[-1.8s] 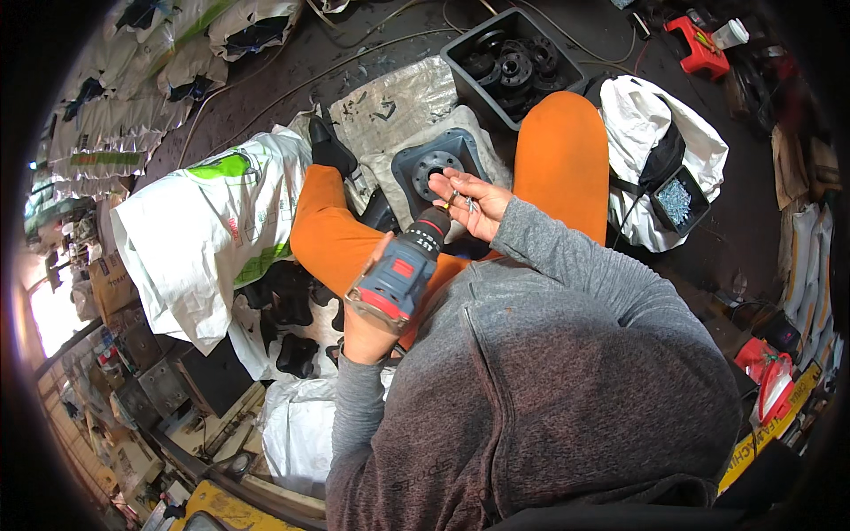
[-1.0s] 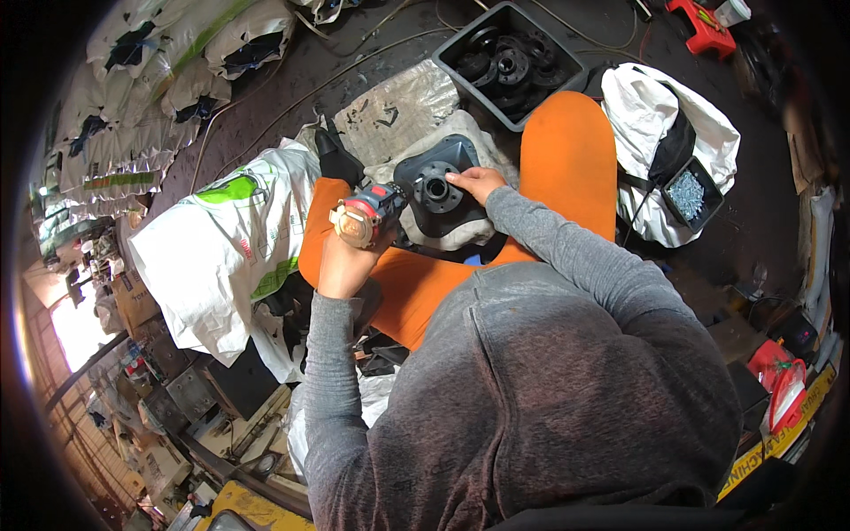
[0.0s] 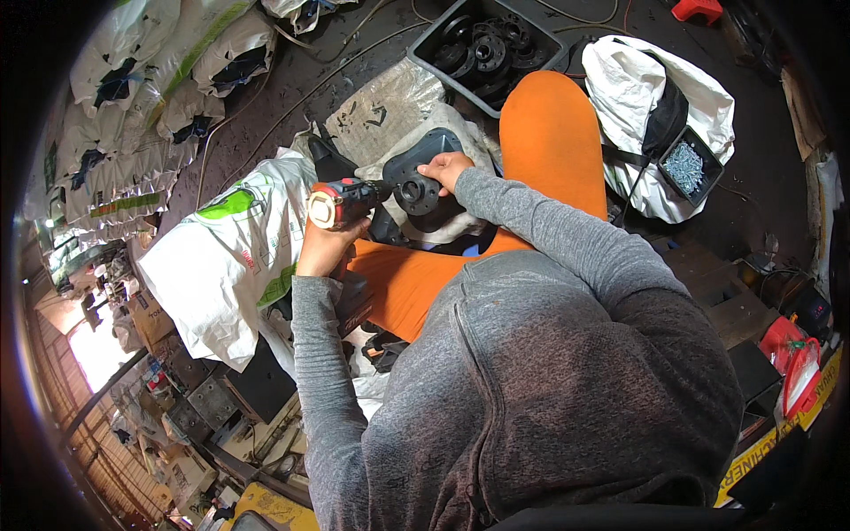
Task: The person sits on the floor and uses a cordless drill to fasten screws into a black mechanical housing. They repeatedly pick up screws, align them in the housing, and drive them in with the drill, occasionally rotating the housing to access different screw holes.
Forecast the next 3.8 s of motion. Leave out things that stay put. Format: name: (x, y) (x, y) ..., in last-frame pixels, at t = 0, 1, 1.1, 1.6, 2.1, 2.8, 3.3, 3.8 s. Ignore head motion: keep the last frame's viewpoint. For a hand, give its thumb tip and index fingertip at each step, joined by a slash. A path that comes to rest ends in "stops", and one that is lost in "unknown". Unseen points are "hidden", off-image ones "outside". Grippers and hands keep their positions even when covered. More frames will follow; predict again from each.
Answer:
cordless drill: (345, 202) (343, 198) (353, 195) (371, 190) (359, 197) (380, 268) (386, 283) (389, 295)
left hand: (367, 223)/(354, 206) (367, 217)/(355, 197) (374, 213)/(363, 184) (380, 218)/(374, 189) (373, 214)/(367, 189) (409, 289)/(396, 270) (408, 310)/(395, 288) (405, 317)/(398, 291)
right hand: (416, 170)/(427, 176) (419, 164)/(429, 169) (425, 167)/(436, 170) (434, 171)/(448, 175) (430, 167)/(442, 167) (460, 193)/(447, 184) (463, 219)/(456, 225) (458, 230)/(455, 237)

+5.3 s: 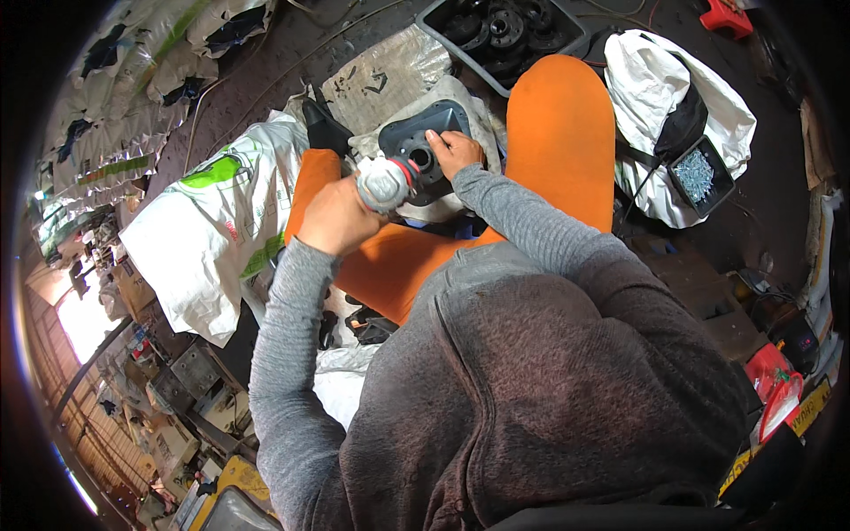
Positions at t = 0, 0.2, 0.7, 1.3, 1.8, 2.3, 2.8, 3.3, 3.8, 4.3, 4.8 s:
cordless drill: (388, 181) (374, 186) (375, 197) (389, 238) (386, 242) (374, 249) (370, 254) (373, 215) (392, 199) (392, 205) (374, 209)
left hand: (386, 212)/(371, 190) (379, 215)/(372, 196) (394, 216)/(384, 195) (409, 277)/(399, 250) (405, 276)/(398, 258) (395, 279)/(387, 258) (388, 285)/(381, 258) (392, 236)/(385, 217) (402, 221)/(394, 204) (403, 222)/(395, 205) (400, 238)/(392, 215)
right hand: (427, 136)/(441, 148) (426, 138)/(440, 150) (428, 138)/(444, 151) (471, 150)/(456, 141) (455, 148)/(448, 156) (455, 168)/(449, 164) (448, 183)/(444, 181) (467, 126)/(456, 132) (434, 148)/(443, 154) (431, 152)/(441, 158) (459, 126)/(455, 134)

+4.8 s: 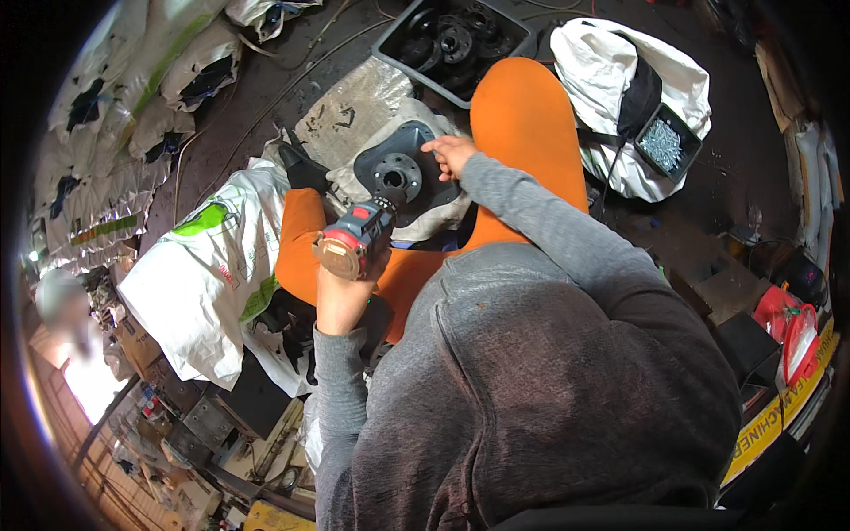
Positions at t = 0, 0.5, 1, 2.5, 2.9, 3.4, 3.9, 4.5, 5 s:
cordless drill: (357, 235) (370, 252) (371, 249) (356, 204) (360, 197) (394, 297) stops
black square housing with round flange: (401, 173) (401, 173) (401, 173) (401, 164) (399, 173) (287, 250) hidden hidden hidden
left hand: (384, 256)/(373, 235) (396, 268)/(387, 249) (395, 268)/(376, 238) (372, 219)/(362, 204) (377, 218)/(362, 202) (342, 308)/(317, 281) (253, 349)/(242, 346) (191, 261)/(187, 260) (148, 337)/(145, 336)
right hand: (426, 144)/(423, 153) (421, 155)/(410, 163) (419, 155)/(407, 164) (403, 189)/(413, 192) (401, 182)/(410, 183) (346, 183)/(352, 189) (434, 104)/(429, 103) (611, 79)/(610, 80) (631, 112)/(632, 113)

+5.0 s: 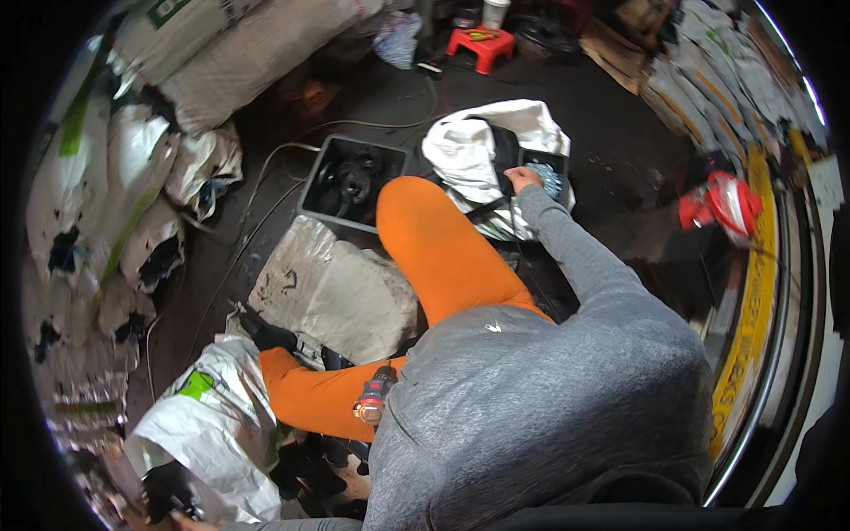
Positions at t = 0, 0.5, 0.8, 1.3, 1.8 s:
black square housing: (167, 491) (353, 316) stops
black round flange: hidden hidden hidden (360, 182) (343, 256)
left hand: (158, 501)/(155, 501) (339, 320)/(326, 328) (338, 334)/(332, 343) (345, 387)/(346, 388) (364, 413)/(358, 407)
right hand: (504, 172)/(506, 173) (359, 176)/(366, 171) (360, 192)/(373, 169) (357, 188)/(373, 166) (346, 249)/(332, 234)

